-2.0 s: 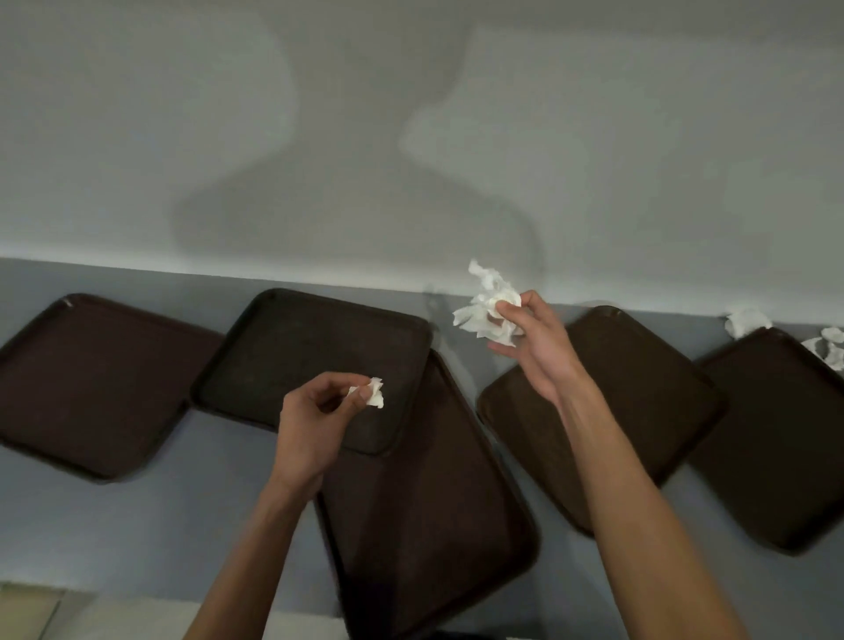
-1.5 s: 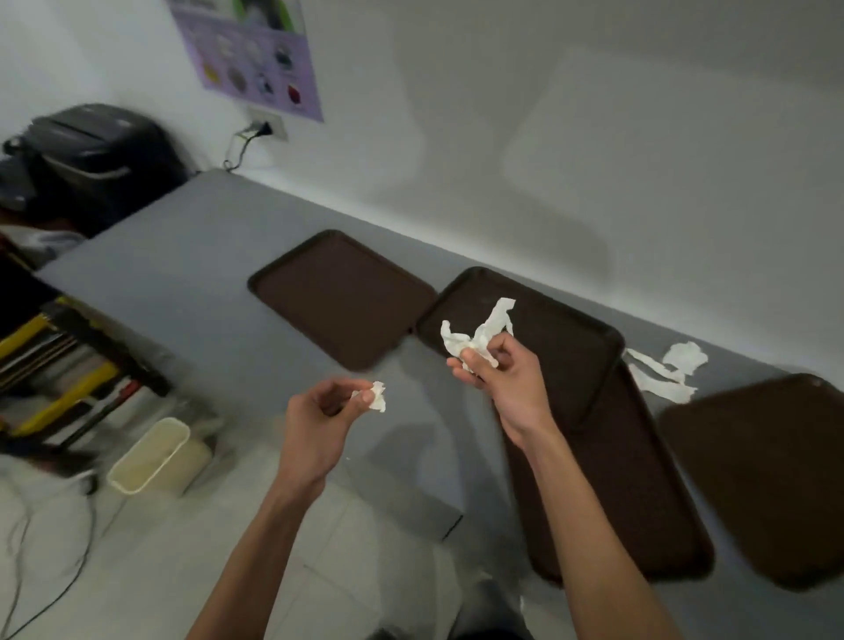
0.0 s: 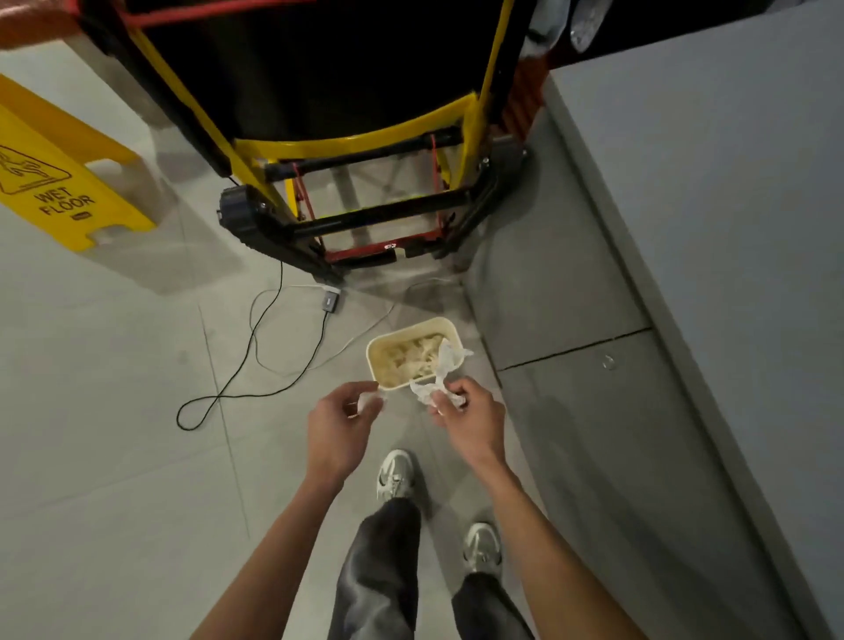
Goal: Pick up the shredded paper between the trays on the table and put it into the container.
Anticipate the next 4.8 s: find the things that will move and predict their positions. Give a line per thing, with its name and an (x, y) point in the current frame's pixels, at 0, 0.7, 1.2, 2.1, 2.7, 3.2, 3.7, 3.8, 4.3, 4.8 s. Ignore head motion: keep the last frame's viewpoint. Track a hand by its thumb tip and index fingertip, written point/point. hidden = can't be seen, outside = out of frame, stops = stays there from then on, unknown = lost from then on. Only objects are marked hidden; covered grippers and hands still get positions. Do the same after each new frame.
large crumpled white paper: (442, 375) (424, 348) hidden hidden hidden hidden hidden hidden hidden hidden
left hand: (380, 399)/(380, 389) (401, 374)/(400, 356) (423, 379)/(425, 342) unknown
right hand: (436, 396)/(443, 399) (438, 352)/(434, 336) (475, 389)/(484, 364) unknown

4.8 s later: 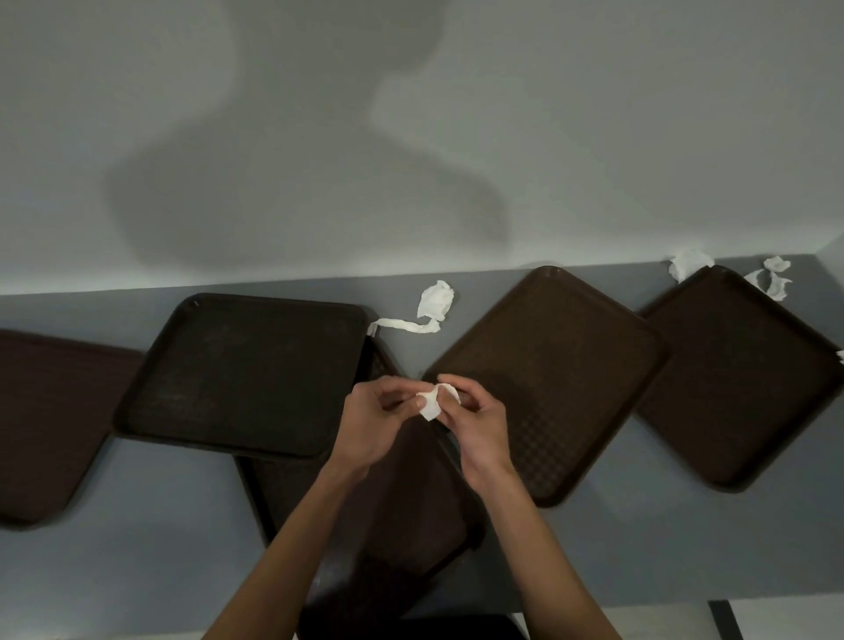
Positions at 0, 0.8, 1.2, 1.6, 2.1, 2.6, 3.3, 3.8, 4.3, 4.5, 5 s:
short white paper scrap: (437, 401) (368, 387) (349, 387) (349, 377) (377, 365) (285, 408) outside outside outside outside hidden
thin white paper strip: (406, 325) (396, 324) (389, 334) (402, 366) (395, 364) (326, 386) outside outside outside outside outside
left hand: (424, 403)/(429, 386) (362, 384)/(370, 378) (341, 379)/(352, 374) (338, 365)/(353, 370) (364, 358)/(384, 361) (260, 408)/(289, 404) outside outside outside outside outside
right hand: (440, 394)/(439, 384) (416, 338)/(406, 318) (425, 352)/(408, 336) (407, 355)/(397, 351) (383, 370)/(379, 357) (316, 392)/(302, 384) outside outside outside outside outside

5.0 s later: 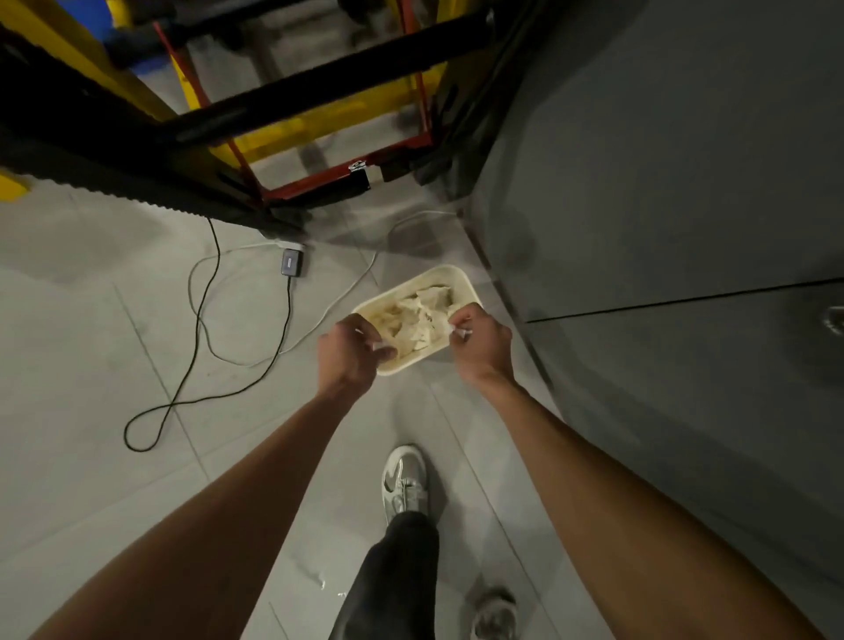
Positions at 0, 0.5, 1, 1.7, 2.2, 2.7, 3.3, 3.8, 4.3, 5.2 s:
left hand: (395, 361)/(377, 348) (415, 357)/(401, 307) unknown
right hand: (467, 341)/(455, 329) (477, 336)/(495, 300) unknown

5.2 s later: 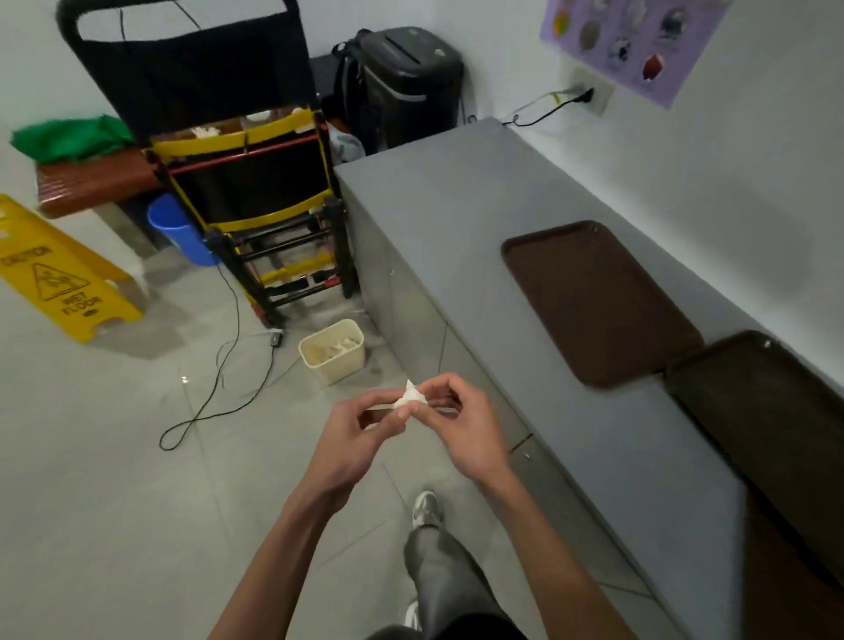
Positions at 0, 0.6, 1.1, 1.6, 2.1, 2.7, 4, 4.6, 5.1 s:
white paper wad: (410, 396) (310, 320) (326, 345) (317, 349) hidden hidden hidden hidden hidden
left hand: (408, 411)/(412, 395) (303, 320)/(296, 318) (297, 340)/(299, 340) (308, 356)/(303, 361) (301, 344)/(300, 336) (316, 341)/(320, 316) outside outside unknown
right hand: (409, 405)/(421, 396) (305, 318)/(305, 311) (322, 341)/(321, 338) (317, 353)/(314, 348) (319, 341)/(325, 333) (350, 339)/(380, 321) outside unknown

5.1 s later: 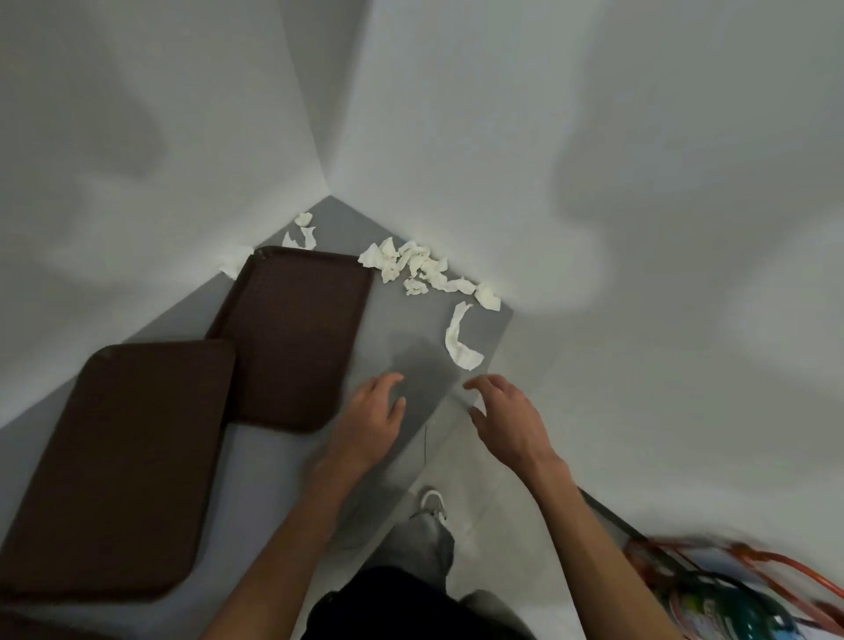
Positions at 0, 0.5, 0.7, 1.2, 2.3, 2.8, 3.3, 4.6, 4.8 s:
curved white paper strip: (458, 339) (448, 335) (438, 335) hidden (308, 517) outside hidden hidden hidden
white paper wad: (488, 298) (488, 298) (488, 298) (488, 298) (399, 420) outside hidden hidden outside
left hand: (400, 401)/(396, 386) (417, 343)/(416, 327) (424, 330)/(424, 318) (429, 292)/(428, 312) (309, 516)/(308, 522) outside unknown
right hand: (472, 410)/(467, 387) (455, 345)/(452, 331) (442, 341)/(446, 337) (446, 313)/(421, 311) (404, 429)/(412, 431) outside unknown

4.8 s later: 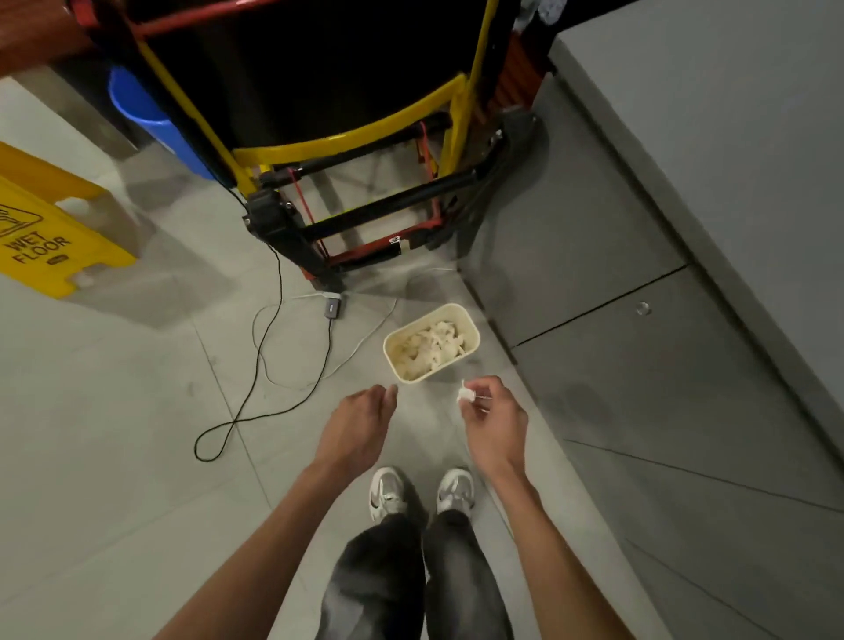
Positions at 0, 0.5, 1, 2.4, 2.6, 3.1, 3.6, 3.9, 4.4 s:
white paper wad: (467, 395) (449, 338) hidden hidden hidden hidden hidden hidden hidden
left hand: (394, 385)/(378, 419) (412, 358)/(405, 347) (418, 346)/(407, 307) unknown
right hand: (465, 400)/(466, 387) (451, 343)/(446, 326) (472, 349)/(483, 327) unknown

